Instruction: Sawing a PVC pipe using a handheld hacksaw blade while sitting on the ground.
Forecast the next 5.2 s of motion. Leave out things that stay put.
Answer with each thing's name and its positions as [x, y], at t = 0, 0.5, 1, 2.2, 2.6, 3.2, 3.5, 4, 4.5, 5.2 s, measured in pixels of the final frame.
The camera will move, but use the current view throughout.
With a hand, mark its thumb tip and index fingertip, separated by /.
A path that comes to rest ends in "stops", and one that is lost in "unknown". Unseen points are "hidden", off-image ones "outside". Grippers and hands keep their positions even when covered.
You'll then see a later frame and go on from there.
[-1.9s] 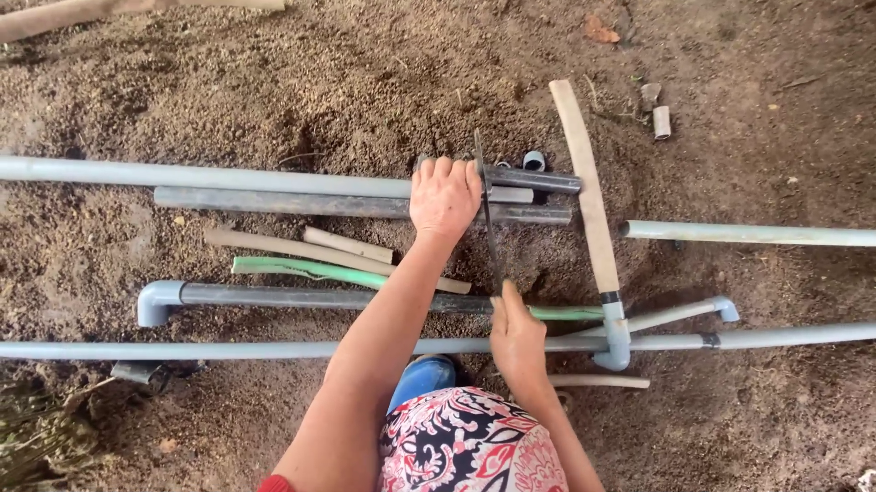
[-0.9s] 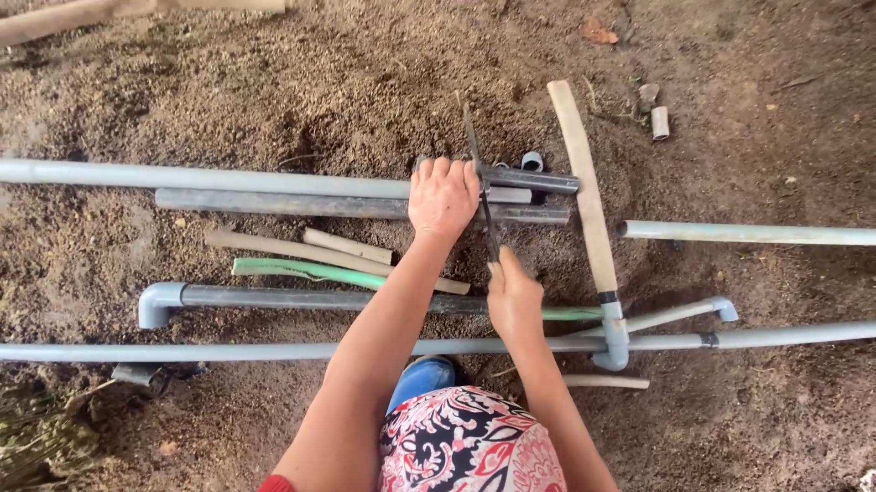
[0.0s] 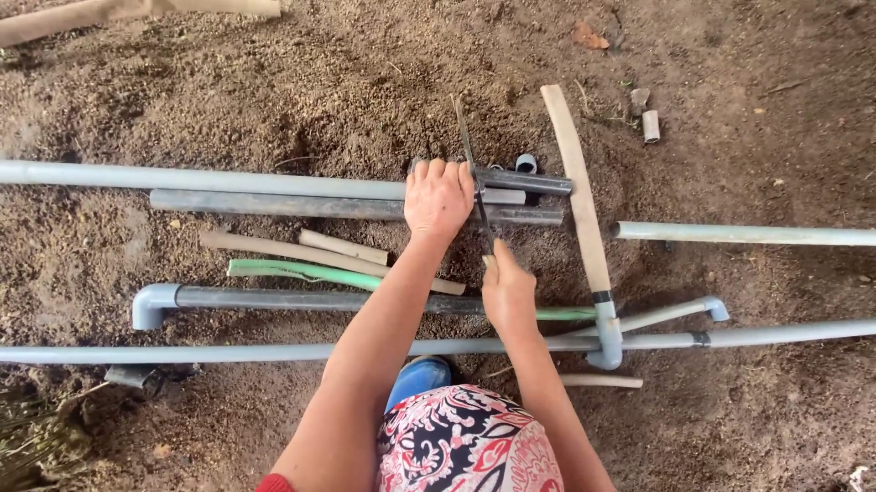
hacksaw blade: [474, 178] [473, 183] [475, 194] [472, 179] [472, 178] [478, 215] [473, 185] [476, 204] [478, 210] [473, 178]
right hand: [496, 258]/[501, 238] [487, 268]/[491, 248] [482, 282]/[491, 258] [487, 261]/[494, 240] [489, 262]/[496, 242] [492, 304]/[499, 281] [485, 269]/[492, 249] [490, 289]/[497, 270] [496, 302]/[502, 278] [488, 264]/[494, 242]

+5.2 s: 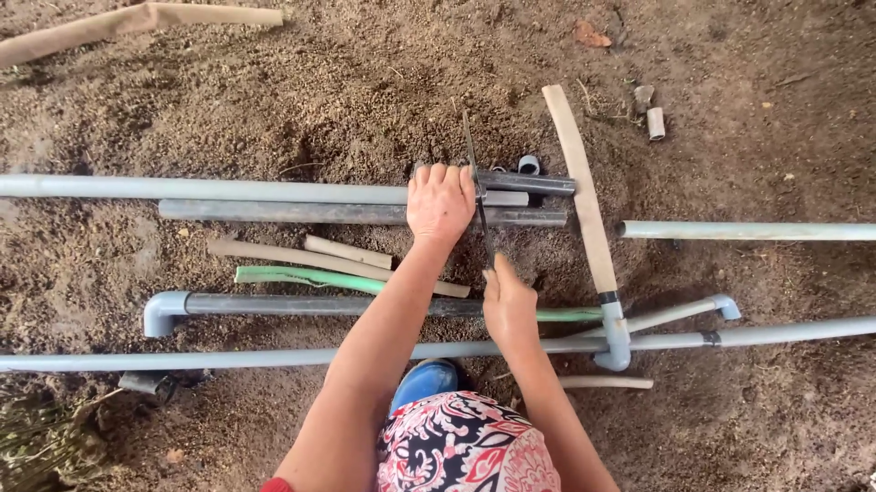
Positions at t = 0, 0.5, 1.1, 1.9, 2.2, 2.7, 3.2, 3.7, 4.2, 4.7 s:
hacksaw blade: [478, 189] [480, 189] [480, 184] [485, 218] [482, 220] [484, 221] [485, 217] [481, 209] [480, 195] [477, 189]
right hand: [492, 274]/[498, 252] [489, 274]/[496, 254] [490, 270]/[498, 250] [495, 305]/[502, 284] [495, 311]/[502, 288] [497, 313]/[505, 292] [499, 306]/[499, 283] [494, 294]/[501, 275] [494, 279]/[499, 260] [494, 276]/[500, 254]

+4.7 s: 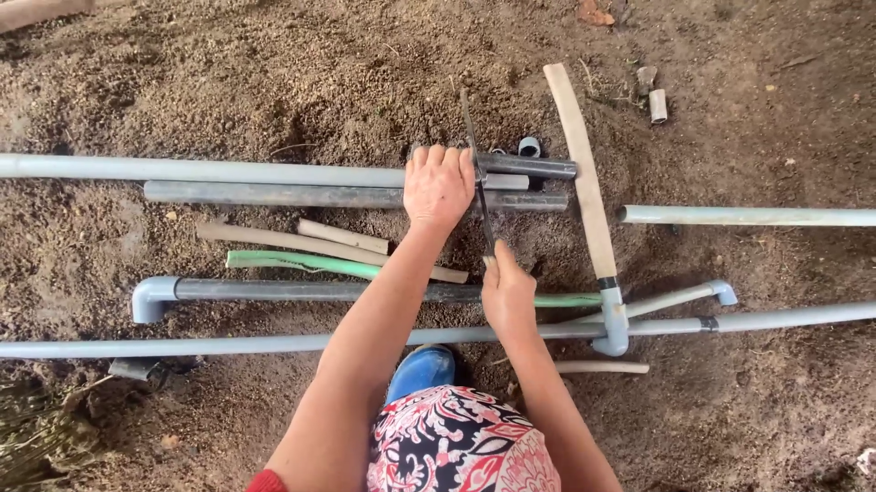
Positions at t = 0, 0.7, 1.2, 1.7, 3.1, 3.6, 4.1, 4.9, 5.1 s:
hacksaw blade: [476, 171] [481, 176] [480, 178] [483, 198] [483, 197] [480, 185] [481, 202] [483, 190] [484, 202]
right hand: [494, 261]/[500, 238] [490, 263]/[499, 242] [490, 267]/[497, 247] [490, 290]/[497, 266] [493, 291]/[504, 266] [488, 275]/[499, 251] [494, 298]/[500, 272] [491, 281]/[500, 259] [493, 298]/[501, 274]

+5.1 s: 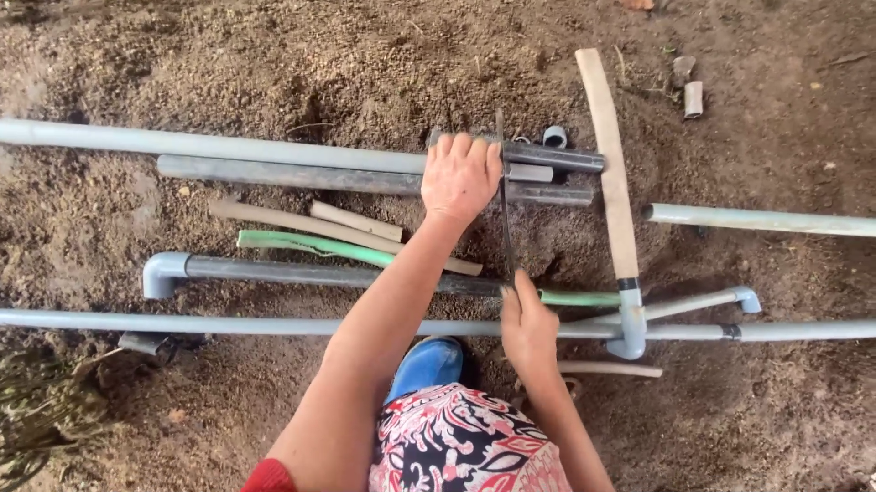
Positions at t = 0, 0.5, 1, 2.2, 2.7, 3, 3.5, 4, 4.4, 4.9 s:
hacksaw blade: [504, 194] [503, 212] [499, 163] [501, 184] [499, 172] [505, 200] [505, 187] [502, 171] stops
right hand: [508, 294]/[518, 270] [517, 306]/[526, 279] [505, 253]/[516, 230] [508, 276]/[517, 252] [506, 263]/[516, 239] [508, 301]/[515, 272] [509, 282]/[517, 258] [510, 265]/[518, 240] [506, 266]/[516, 241] [511, 254]/[518, 232]

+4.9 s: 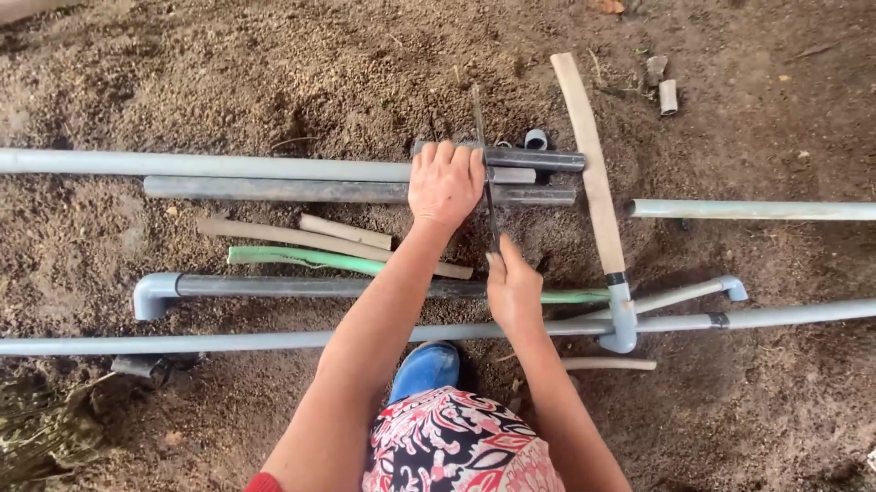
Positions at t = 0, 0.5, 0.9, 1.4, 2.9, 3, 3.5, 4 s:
hacksaw blade: [486, 168] [486, 169] [485, 169] [485, 164] [484, 166] [489, 191] [487, 204] [489, 198]
right hand: [499, 256]/[505, 233] [495, 260]/[504, 237] [493, 260]/[504, 238] [494, 254]/[503, 232] [494, 260]/[502, 236] [495, 291]/[505, 267] stops

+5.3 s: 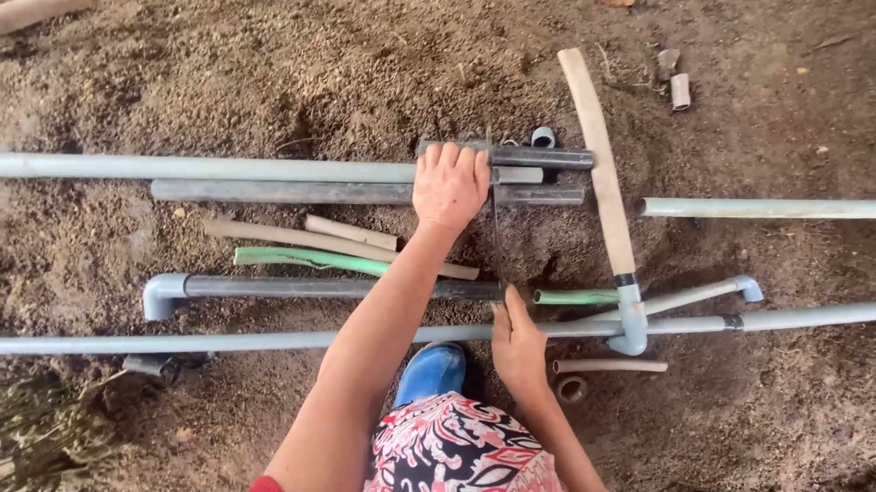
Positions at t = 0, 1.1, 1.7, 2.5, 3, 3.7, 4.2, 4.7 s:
hacksaw blade: [494, 209] [520, 211] [592, 266] [682, 209] [657, 228] [666, 190] [685, 207] [638, 245]
short dark PVC pipe stub: [494, 175] [497, 159] [613, 168] [670, 149] [624, 108] [695, 175] [717, 188] [679, 141]
left hand: [484, 153]/[468, 167] [495, 130]/[475, 145] [617, 124]/[573, 150] [673, 93]/[630, 135] [643, 73]/[606, 95] [704, 124]/[666, 159] [729, 141]/[686, 172] [710, 94]/[667, 115]
right hand: [503, 311]/[508, 282] [524, 281]/[528, 242] [574, 355]/[594, 318] [608, 346]/[612, 317] [611, 350]/[623, 315] [609, 329]/[629, 295] [619, 340]/[640, 304] [587, 340]/[609, 307]

